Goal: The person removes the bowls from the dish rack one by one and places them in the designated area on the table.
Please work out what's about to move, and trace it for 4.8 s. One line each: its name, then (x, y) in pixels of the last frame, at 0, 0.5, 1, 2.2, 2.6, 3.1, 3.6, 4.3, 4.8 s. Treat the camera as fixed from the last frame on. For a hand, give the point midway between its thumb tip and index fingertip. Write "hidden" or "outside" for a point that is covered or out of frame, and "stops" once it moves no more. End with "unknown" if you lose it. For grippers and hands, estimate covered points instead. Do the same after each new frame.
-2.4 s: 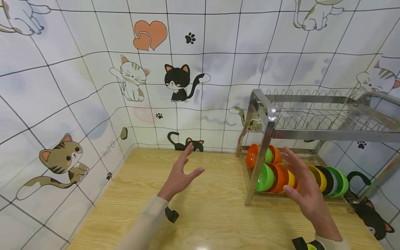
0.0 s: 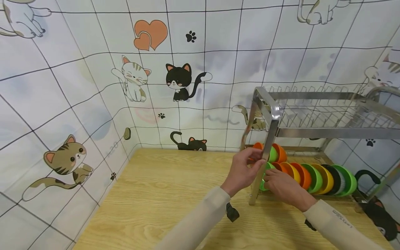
green plastic bowl: (266, 176) (267, 176) (269, 174) (283, 159) (285, 160) (290, 163) (294, 169) (272, 180) (248, 181)
left hand: (269, 158) (268, 158) (268, 158) (267, 159) (267, 159) (267, 159) (267, 159) (246, 158) (240, 179)
right hand: (272, 189) (273, 189) (275, 188) (286, 170) (294, 172) (302, 176) (310, 187) (291, 203) (266, 200)

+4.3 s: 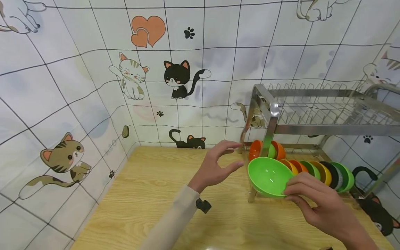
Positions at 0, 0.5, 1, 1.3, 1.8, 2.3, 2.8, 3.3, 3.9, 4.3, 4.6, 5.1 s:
green plastic bowl: (271, 177) (247, 178) (242, 175) (237, 178) (233, 177) (223, 167) (202, 154) (185, 151) (176, 150) (172, 153) (169, 155) (167, 156)
left hand: (245, 155) (238, 176) (231, 190) (228, 194) (224, 193) (218, 184) (202, 170) (187, 162) (180, 160) (176, 161) (173, 163) (172, 163)
right hand: (289, 200) (265, 197) (256, 193) (252, 194) (249, 190) (257, 175) (275, 153) (269, 149) stops

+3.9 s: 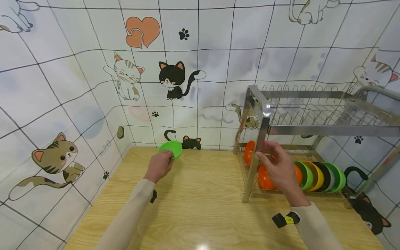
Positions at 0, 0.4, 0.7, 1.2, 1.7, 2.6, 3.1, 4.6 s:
green plastic bowl: (171, 151) (166, 154) (164, 155) stops
left hand: (175, 161) (171, 162) (168, 163) (167, 164) (171, 160) (195, 150) (213, 152) (256, 152)
right hand: (260, 148) (261, 149) (261, 149) (261, 151) (262, 152) (261, 153) (260, 154) (278, 152)

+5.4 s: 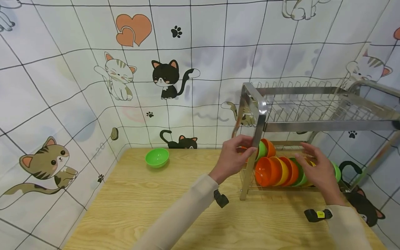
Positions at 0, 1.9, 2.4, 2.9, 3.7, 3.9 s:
green plastic bowl: (337, 172) hidden (331, 164) (333, 158) (322, 149) (315, 149)

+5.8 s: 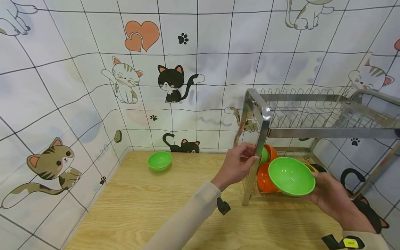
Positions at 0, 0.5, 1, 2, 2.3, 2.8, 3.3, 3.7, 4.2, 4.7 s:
green plastic bowl: hidden hidden (262, 187) (238, 189) (235, 190) (234, 189) (223, 179) (211, 168) (191, 154) (171, 147)
left hand: (261, 155) (254, 158) (238, 164) (234, 209) (230, 208) (229, 208) (221, 197) (211, 184) (194, 169) (177, 159)

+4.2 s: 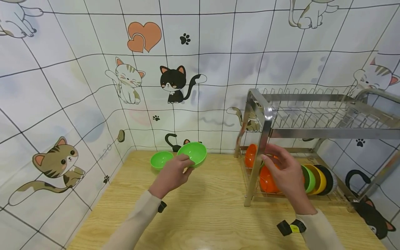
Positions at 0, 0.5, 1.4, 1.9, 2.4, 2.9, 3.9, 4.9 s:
green plastic bowl: (193, 154) (174, 147) (161, 151) (162, 155) (163, 158) stops
left hand: (196, 169) (178, 158) (166, 160) (168, 164) (168, 166) (168, 167) (171, 159) (189, 155)

